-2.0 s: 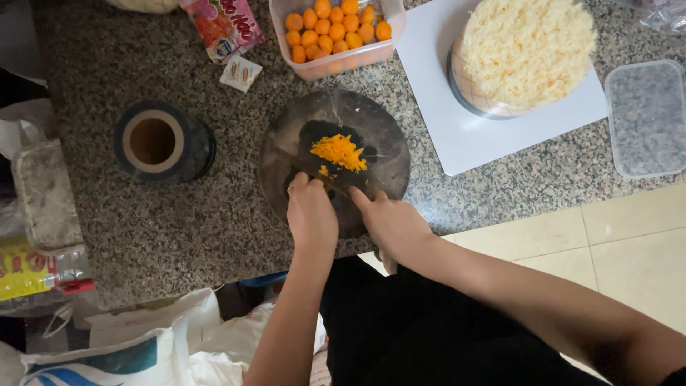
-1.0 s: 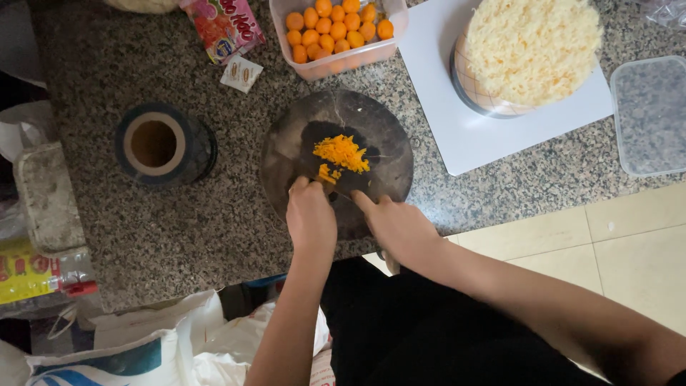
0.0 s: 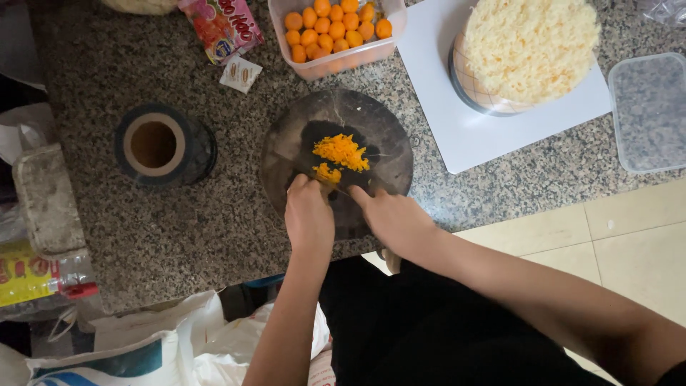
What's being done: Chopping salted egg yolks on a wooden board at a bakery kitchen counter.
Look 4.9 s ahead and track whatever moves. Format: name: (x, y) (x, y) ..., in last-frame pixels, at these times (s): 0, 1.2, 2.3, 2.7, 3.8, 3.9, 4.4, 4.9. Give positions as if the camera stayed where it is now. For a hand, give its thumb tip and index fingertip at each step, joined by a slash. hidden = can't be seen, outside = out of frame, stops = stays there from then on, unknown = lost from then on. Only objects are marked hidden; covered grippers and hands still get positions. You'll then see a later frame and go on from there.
left hand: (314, 201)/(319, 204) (322, 196)/(324, 199) (326, 201)/(325, 209) (327, 206)/(322, 207) (327, 202)/(324, 209) (328, 203)/(325, 211) stops
right hand: (375, 207)/(360, 190) (379, 216)/(368, 200) (372, 211)/(359, 191) (382, 221)/(366, 202) stops

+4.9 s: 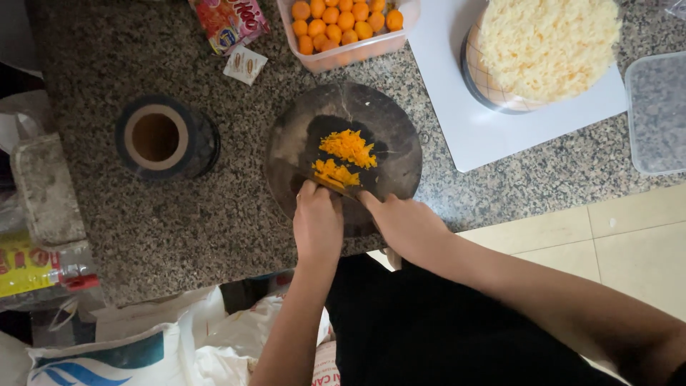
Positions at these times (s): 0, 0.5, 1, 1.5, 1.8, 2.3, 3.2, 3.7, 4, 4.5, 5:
left hand: (333, 200)/(327, 209) (329, 198)/(328, 208) (330, 198)/(330, 207) (327, 194)/(331, 202) stops
right hand: (386, 215)/(372, 198) (381, 213)/(369, 196) (387, 215)/(370, 196) (383, 214)/(370, 198) (380, 209)/(366, 192) (386, 215)/(370, 195) (385, 216)/(368, 196) (373, 203)/(369, 189) (382, 215)/(374, 199) stops

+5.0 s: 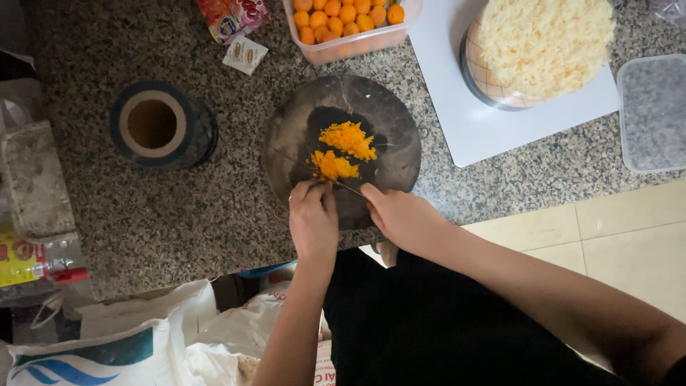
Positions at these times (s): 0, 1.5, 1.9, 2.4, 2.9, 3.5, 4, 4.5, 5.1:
large knife with wooden handle: (345, 187) (351, 178) (340, 188) (358, 167) (346, 172) (372, 172) (372, 172) (358, 158) (368, 153)
left hand: (330, 189)/(331, 192) (327, 191)/(327, 184) (301, 197)/(302, 190) (336, 211)/(303, 179) (308, 208)/(287, 176) (350, 150)/(337, 130) (345, 126)/(333, 137) (349, 10)/(344, 10) (384, 27)/(377, 19)
right hand: (380, 209)/(371, 199) (376, 204)/(371, 191) (367, 209)/(365, 201) (378, 196)/(379, 179) (375, 198)/(370, 180) (398, 200)/(387, 165) (402, 190)/(386, 161) (386, 175)/(375, 147) (383, 164)/(379, 143)

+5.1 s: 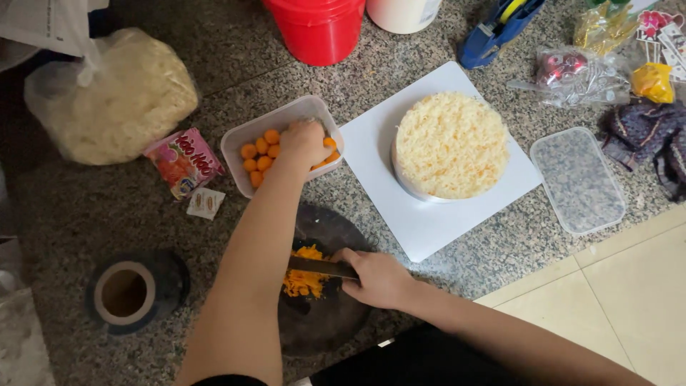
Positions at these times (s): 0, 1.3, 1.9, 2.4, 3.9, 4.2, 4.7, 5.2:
large knife with wooden handle: (330, 268) (330, 263) (319, 297) (325, 311) (330, 300) (327, 298) (318, 288) (311, 293)
round orange salted egg yolk: hidden (286, 334) (303, 309) hidden hidden hidden (295, 311) (289, 297)
left hand: (328, 146)/(321, 140) (297, 338)/(276, 338) (312, 316)/(288, 313) (291, 257)/(258, 237) (311, 253)/(270, 234) (304, 249)/(269, 232) (302, 321)/(272, 301) (301, 307)/(278, 295)
right hand: (346, 278)/(339, 255) (353, 286)/(352, 273) (352, 321)/(358, 306) (344, 331)/(330, 305) (344, 321)/(330, 297) (345, 321)/(332, 293) (351, 307)/(332, 296) (342, 314)/(327, 296)

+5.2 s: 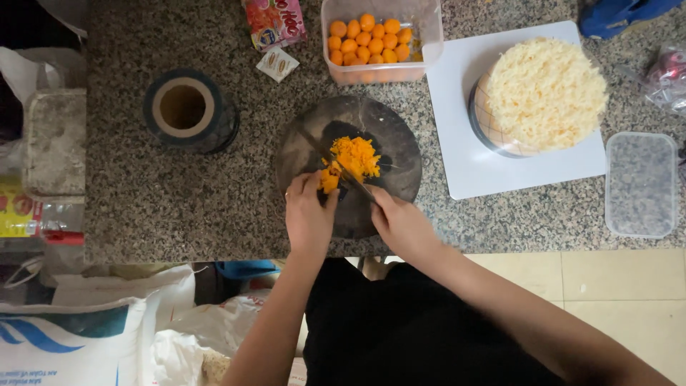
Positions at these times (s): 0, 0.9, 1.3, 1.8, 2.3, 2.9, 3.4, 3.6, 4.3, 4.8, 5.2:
large knife with wooden handle: (353, 180) (343, 184) (344, 186) (350, 182) (342, 191) stops
left hand: (336, 192)/(319, 174) (324, 194)/(324, 189) (325, 192)/(322, 186) (355, 204)/(318, 178) (332, 192)/(315, 180) (324, 196)/(320, 192) (323, 195)/(321, 193) (320, 193)/(321, 192) (321, 192)/(319, 190) (325, 192)/(320, 192) (318, 194)/(319, 192)

